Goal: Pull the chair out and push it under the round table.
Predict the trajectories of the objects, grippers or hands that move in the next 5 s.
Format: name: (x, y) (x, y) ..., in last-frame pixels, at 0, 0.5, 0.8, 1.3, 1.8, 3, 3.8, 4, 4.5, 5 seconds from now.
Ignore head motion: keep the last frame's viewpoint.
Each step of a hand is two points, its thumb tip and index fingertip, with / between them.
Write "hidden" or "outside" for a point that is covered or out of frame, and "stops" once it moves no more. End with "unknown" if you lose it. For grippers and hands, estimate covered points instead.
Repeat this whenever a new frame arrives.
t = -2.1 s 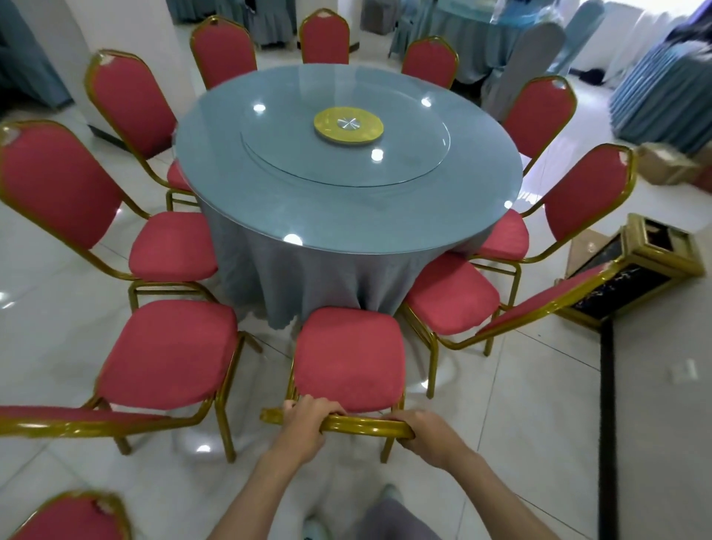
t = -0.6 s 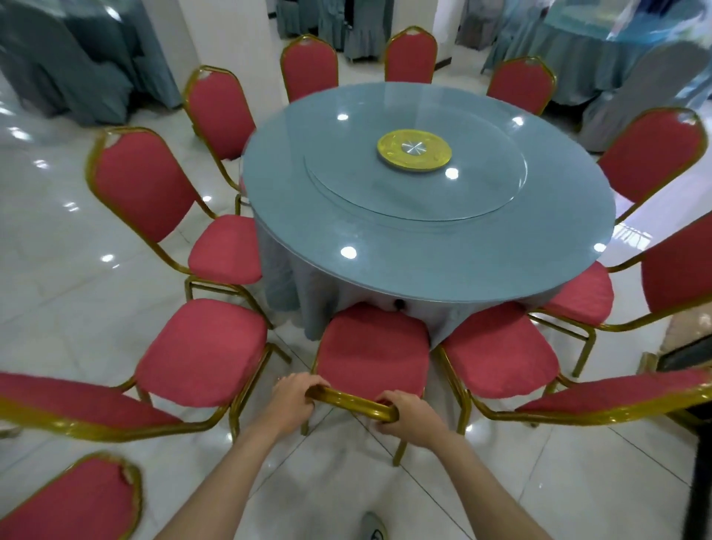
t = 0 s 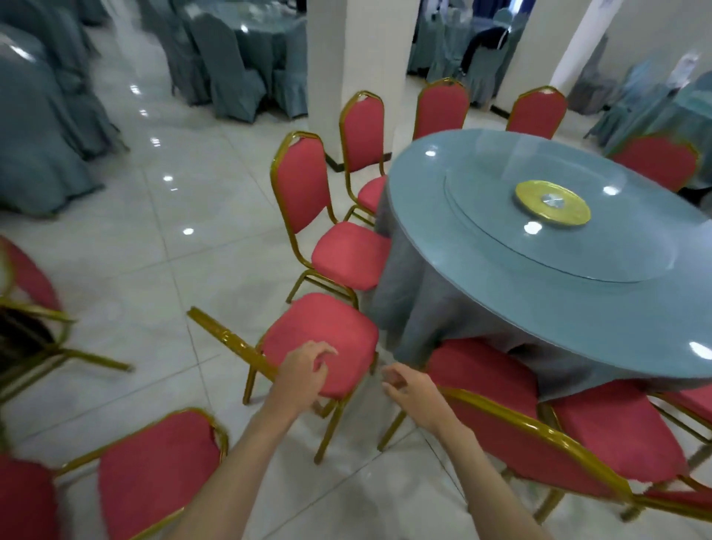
red chair with gold frame: (300, 351) (299, 346) (303, 357) (305, 355) (307, 353) (331, 323) (317, 293) stops
left hand: (321, 364)/(338, 354) (189, 342)/(222, 321) (193, 334)/(217, 308) (205, 331)/(226, 331) (205, 328)/(226, 332) (249, 276)/(267, 280) (233, 155)/(235, 154) (245, 141)/(247, 141) (281, 125)/(293, 122) (296, 138)/(310, 142)
right hand: (385, 388)/(382, 377) (242, 374)/(252, 349) (254, 375)/(255, 347) (256, 369)/(263, 352) (266, 373)/(266, 368) (261, 296)/(280, 292) (245, 182)/(247, 183) (254, 168)/(262, 165) (272, 140)/(289, 134) (278, 142)/(302, 141)

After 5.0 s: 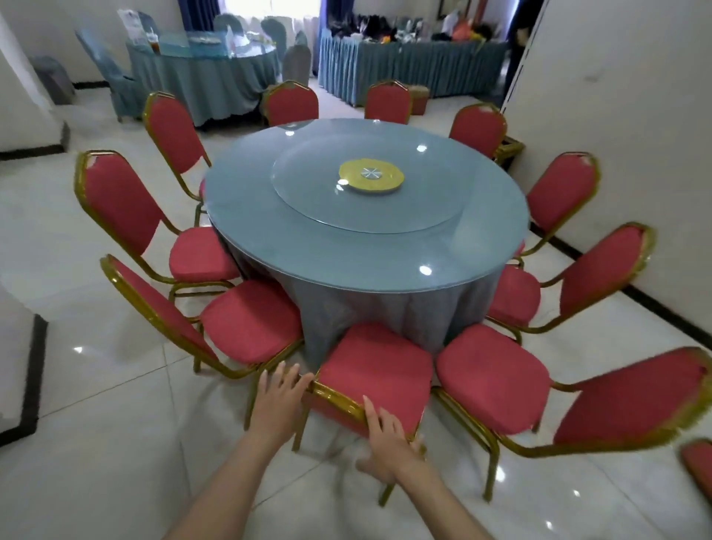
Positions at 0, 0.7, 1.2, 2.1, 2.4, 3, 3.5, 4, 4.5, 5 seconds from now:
red chair with gold frame: (545, 390) (545, 390) (545, 390) (545, 390) (545, 390) (545, 390) (545, 390) (545, 390) (545, 390) (562, 389)
red chair with gold frame: (367, 384) (365, 392) (363, 397) (358, 411) (354, 409) (344, 376) (349, 378) (355, 385) stops
left hand: (282, 429)/(305, 394) (275, 428)/(291, 406) (283, 452)/(284, 425) (304, 478)/(297, 458) (304, 463)/(302, 443) (301, 401)/(301, 390) (336, 386)/(361, 389) (483, 407)/(494, 412) (642, 423)/(663, 433) (650, 371)/(672, 375)
right hand: (358, 456)/(367, 393) (360, 473)/(377, 411) (366, 466)/(351, 448) (387, 482)/(384, 472) (387, 466)/(382, 457) (374, 408)/(360, 397) (407, 422)/(401, 408) (569, 461)/(560, 455) outside outside

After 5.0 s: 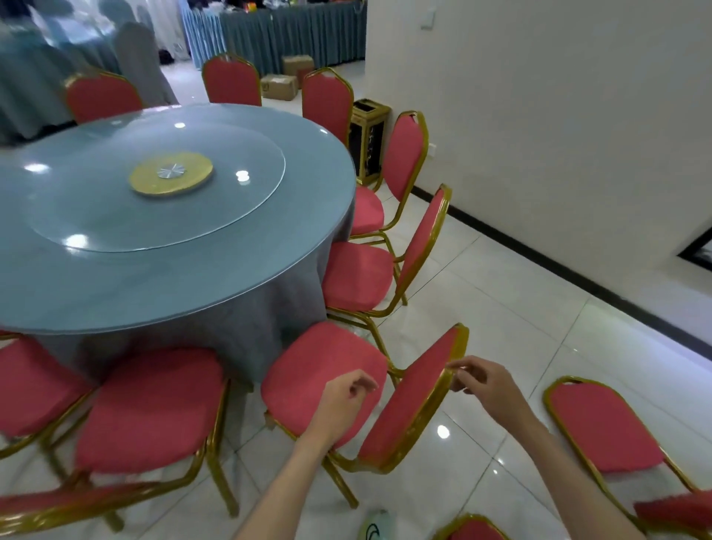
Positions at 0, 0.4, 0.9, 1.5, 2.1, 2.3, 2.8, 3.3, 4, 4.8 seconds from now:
red chair with gold frame: (362, 392) (362, 396) (358, 397) (354, 390) (335, 373) (324, 369) (314, 359) (316, 362) (315, 361) (315, 356)
left hand: (360, 387)/(378, 389) (368, 359)/(386, 355) (382, 376)/(401, 363) (403, 388)/(418, 385) (365, 369)/(376, 371) (341, 362)/(354, 363) (320, 348)/(332, 354) (311, 363)/(325, 367) (306, 367)/(320, 372) (307, 363)/(321, 366)
right hand: (460, 373)/(448, 371) (436, 327)/(428, 341) (417, 338)/(426, 353) (431, 333)/(433, 353) (399, 314)/(408, 337) (381, 311)/(389, 333) (363, 303)/(367, 325) (363, 313)/(381, 330) (362, 317)/(379, 333) (360, 320)/(376, 332)

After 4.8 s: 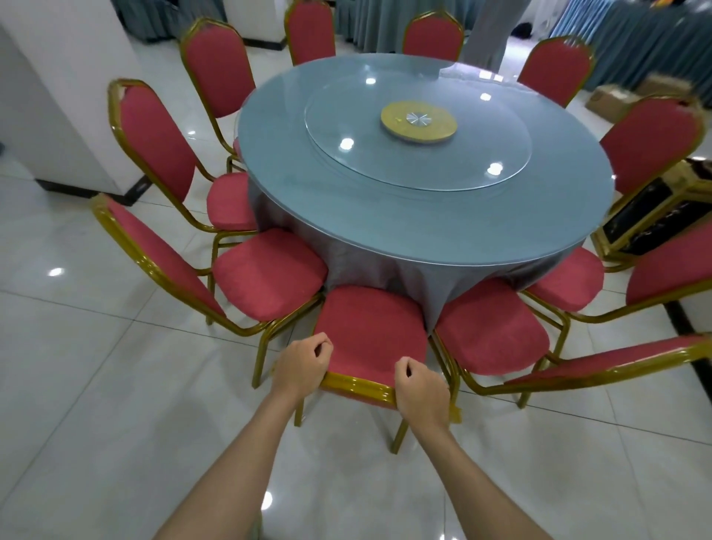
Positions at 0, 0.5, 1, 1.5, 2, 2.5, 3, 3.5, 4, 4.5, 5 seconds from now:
red chair with gold frame: (373, 352) (356, 350) stops
red chair with gold frame: (228, 274) (228, 274) (228, 274) (228, 274) (228, 274) (228, 262) (236, 267) (229, 261) (220, 260) stops
red chair with gold frame: (186, 167) (186, 167) (186, 167) (186, 167) (186, 167) (186, 167) (186, 167) (186, 167) (186, 167) (186, 167) (187, 144)
left hand: (325, 344)/(332, 359) (195, 309)/(207, 308) (91, 275)/(100, 272) (102, 181)/(112, 181) (126, 158)/(133, 160) (108, 186)/(107, 192) (109, 202)/(126, 216) (99, 190)/(110, 198) (76, 154)/(81, 155) (53, 86)/(52, 84) (103, 66)/(116, 58)
right hand: (407, 363)/(409, 389) (303, 323)/(295, 341) (191, 271)/(177, 284) (195, 209)/(181, 215) (198, 199)/(186, 202) (134, 222)/(130, 240) (136, 256)/(143, 248) (115, 233)/(129, 233) (83, 157)/(88, 159) (70, 111)/(77, 102) (112, 91)/(122, 91)

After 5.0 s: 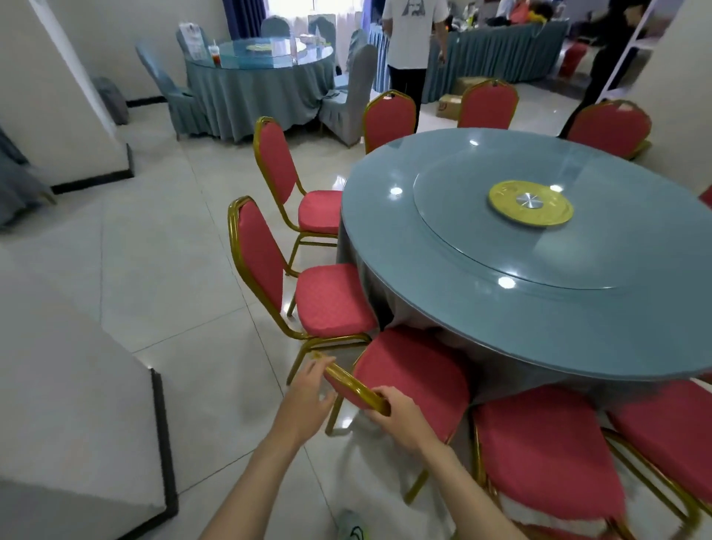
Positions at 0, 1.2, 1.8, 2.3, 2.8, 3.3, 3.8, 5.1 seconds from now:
red chair with gold frame: (395, 384) (387, 386) (386, 385) (391, 400) (393, 398) (386, 398) (396, 413) (396, 413)
left hand: (335, 389)/(338, 359) (304, 350)/(302, 354) (294, 341)/(298, 342) (305, 374)/(302, 377) (308, 386)/(308, 387) (296, 378)/(303, 375) (255, 301)/(262, 299) (242, 189)/(246, 189)
right hand: (366, 414)/(366, 399) (332, 390)/(349, 377) (351, 417)/(349, 398) (378, 455)/(382, 450) (374, 451)/(378, 439) (342, 432)/(357, 423) (286, 317)/(287, 319) (258, 217)/(253, 214)

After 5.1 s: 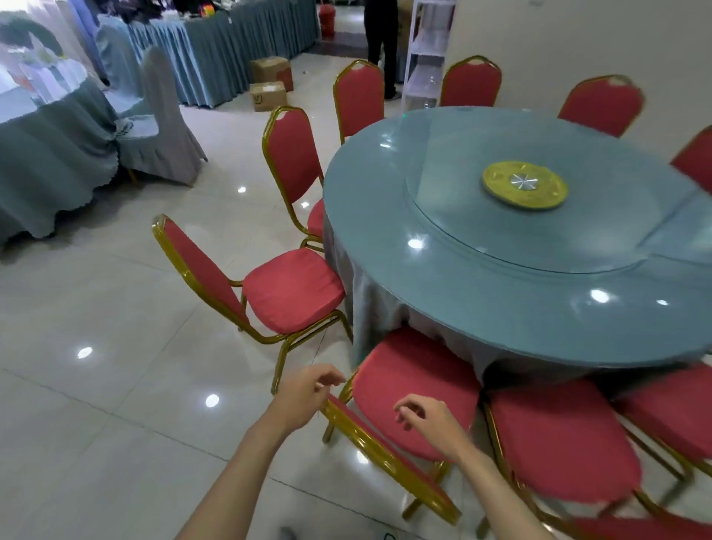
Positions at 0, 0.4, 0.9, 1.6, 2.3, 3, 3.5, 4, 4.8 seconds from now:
red chair with gold frame: (403, 414) (400, 404) (398, 403) (385, 391) (361, 367) stops
left hand: (328, 385)/(344, 383) (313, 415)/(347, 416) (316, 407)/(338, 419) (287, 367)/(300, 359) (96, 266)/(101, 261) (130, 221)/(153, 202) (151, 234)/(167, 230) (144, 230)/(155, 238) (170, 212)/(169, 215)
right hand: (404, 411)/(394, 413) (409, 457)/(398, 460) (392, 463)/(403, 450) (355, 411)/(359, 407) (166, 280)/(158, 278) (191, 240)/(185, 239) (192, 259)/(190, 263) (177, 268)/(172, 272) (171, 255)/(184, 255)

